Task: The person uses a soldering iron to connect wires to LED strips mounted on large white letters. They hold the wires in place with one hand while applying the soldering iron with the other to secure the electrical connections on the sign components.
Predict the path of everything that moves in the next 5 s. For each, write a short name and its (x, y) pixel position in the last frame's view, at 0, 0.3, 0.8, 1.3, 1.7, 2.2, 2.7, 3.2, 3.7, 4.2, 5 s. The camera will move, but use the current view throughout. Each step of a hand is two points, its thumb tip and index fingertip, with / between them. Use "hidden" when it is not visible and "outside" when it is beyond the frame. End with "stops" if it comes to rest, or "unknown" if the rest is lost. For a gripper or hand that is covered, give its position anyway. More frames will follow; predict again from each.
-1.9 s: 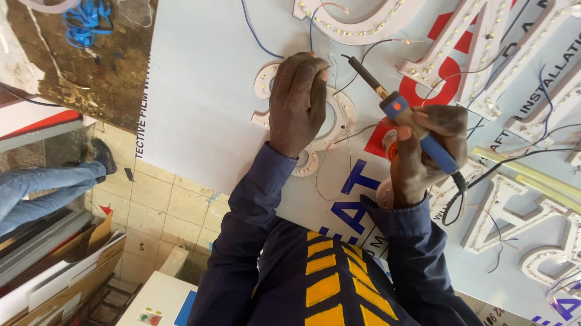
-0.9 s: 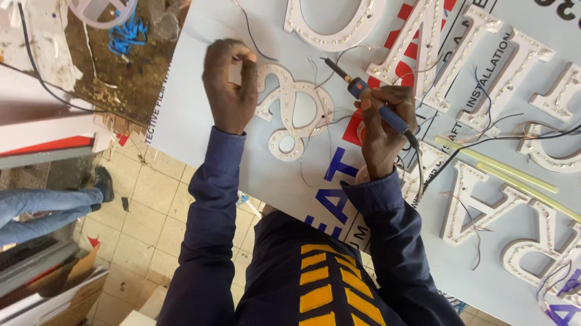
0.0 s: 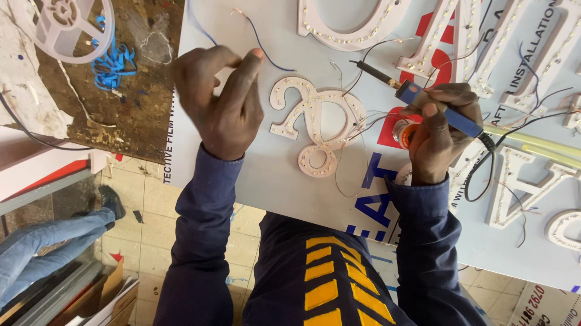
blue soldering iron: (418, 98) (418, 96) (436, 93) (459, 65) (445, 66) (433, 69) stops
blue wire with orange end: (198, 24) (222, 45) (250, 60) stops
short blue wire: (260, 45) (260, 45) (293, 22) outside outside outside outside outside outside outside outside
left hand: (237, 57)/(259, 53) (265, 71)/(269, 56) (298, 50)/(313, 59) outside outside outside/(376, 4) outside/(377, 2) outside/(378, 1) outside outside outside/(389, 0)
right hand: (429, 104)/(433, 102) (429, 103)/(432, 100) (458, 99)/(456, 93) (473, 69)/(469, 74) (457, 77)/(460, 81) (435, 80)/(445, 80) (435, 79)/(445, 80) (433, 78)/(443, 78) (434, 76)/(445, 78) stops

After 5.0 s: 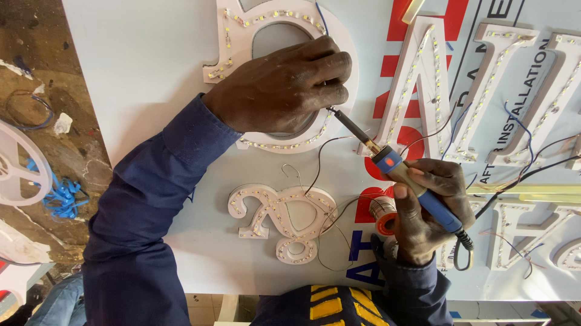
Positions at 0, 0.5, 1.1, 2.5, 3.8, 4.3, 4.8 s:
right hand: (400, 188)/(414, 176) (400, 185)/(413, 176) (403, 183)/(413, 171) (398, 185)/(411, 181) (396, 192)/(409, 186) (397, 188)/(408, 185) (397, 195)/(410, 190)

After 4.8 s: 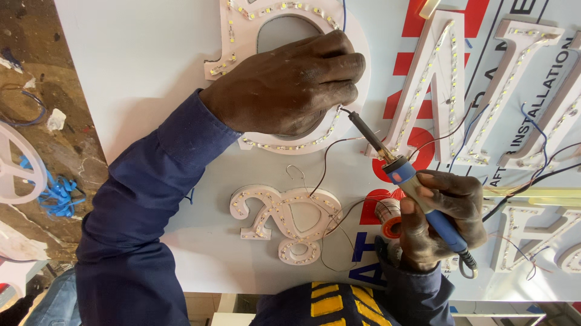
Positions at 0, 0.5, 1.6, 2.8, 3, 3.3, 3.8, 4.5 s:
blue soldering iron: (406, 179) (404, 176) (424, 192) (442, 240) (452, 249) (458, 247) (458, 238) (450, 266)
short blue wire: (344, 18) (344, 18) (343, 18) (339, 32) stops
left hand: (329, 96)/(339, 99) (338, 98)/(338, 101) (333, 92)/(324, 103) (315, 131)/(311, 143) (330, 121)/(329, 132) (339, 114)/(346, 113) (337, 114)/(341, 112) (275, 234)/(279, 179)
right hand: (408, 201)/(421, 196) (405, 195)/(418, 193) (435, 210)/(443, 210) (440, 251)/(448, 239) (452, 260)/(455, 247) (456, 255)/(455, 245) (461, 249)/(458, 232) (452, 273)/(447, 267)

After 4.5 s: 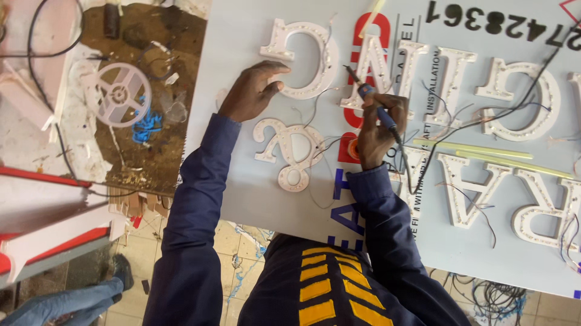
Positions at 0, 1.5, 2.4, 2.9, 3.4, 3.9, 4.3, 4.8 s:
blue soldering iron: (371, 98) (366, 103) (337, 122) (335, 127) (331, 127) stops
short dark brown wire: (316, 101) (318, 96) (282, 123) (283, 117) (284, 115) stops
left hand: (285, 81)/(290, 71) (306, 119)/(315, 124) (281, 122)/(284, 122) (286, 117)/(288, 116) (286, 114)/(287, 116) stops
right hand: (372, 100)/(372, 104) (365, 101)/(366, 105) (341, 129)/(343, 126) (343, 131)/(345, 128) (336, 132)/(340, 128) (335, 131)/(340, 128) stops

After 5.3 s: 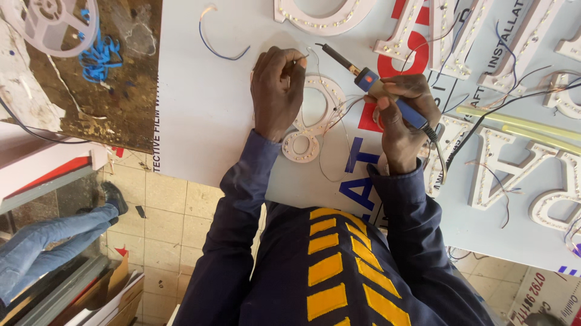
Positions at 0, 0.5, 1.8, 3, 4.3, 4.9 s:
blue soldering iron: (373, 86) (432, 68) (401, 48) (394, 55) stops
short dark brown wire: (299, 60) hidden outside outside outside outside
left hand: (299, 62)/(302, 63) outside outside outside stops
right hand: (384, 98)/(387, 88) (443, 81)/(441, 80) (405, 61)/(414, 63) (390, 67)/(402, 70) stops

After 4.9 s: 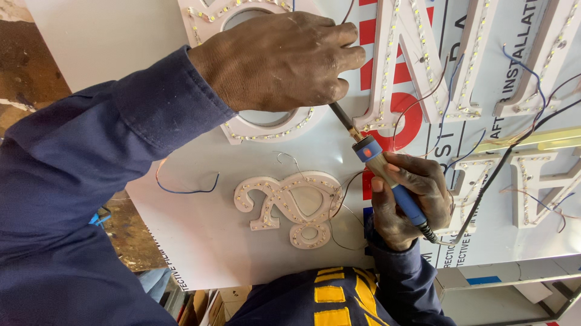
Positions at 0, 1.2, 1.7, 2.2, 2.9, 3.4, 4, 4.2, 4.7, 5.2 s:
blue soldering iron: (374, 158) (377, 171) (385, 188) (410, 211) (475, 266) (523, 268) (534, 210) (523, 190) (505, 202) (554, 270)
short dark brown wire: (349, 13) (359, 15) (351, 101) stops
thin silver solder wire: (349, 209) (349, 209) (349, 209) (349, 209) (350, 227) (358, 218) (370, 274) (387, 306) stops
left hand: (330, 78)/(311, 89) (330, 77)/(310, 84) (339, 45)/(363, 50) (289, 119)/(305, 114) (286, 222)/(292, 211) (343, 189)/(339, 175) (344, 202)/(340, 200) (313, 221)/(314, 219) (278, 153)/(260, 154) (414, 257)/(410, 252)
right hand: (374, 177)/(391, 171) (381, 191)/(392, 183) (382, 188)/(398, 199) (420, 226)/(413, 206) (506, 289)/(500, 263) (555, 293)/(546, 273) (573, 223)/(560, 209) (564, 199)/(550, 188) (545, 207)/(533, 200) (521, 273)/(533, 275)

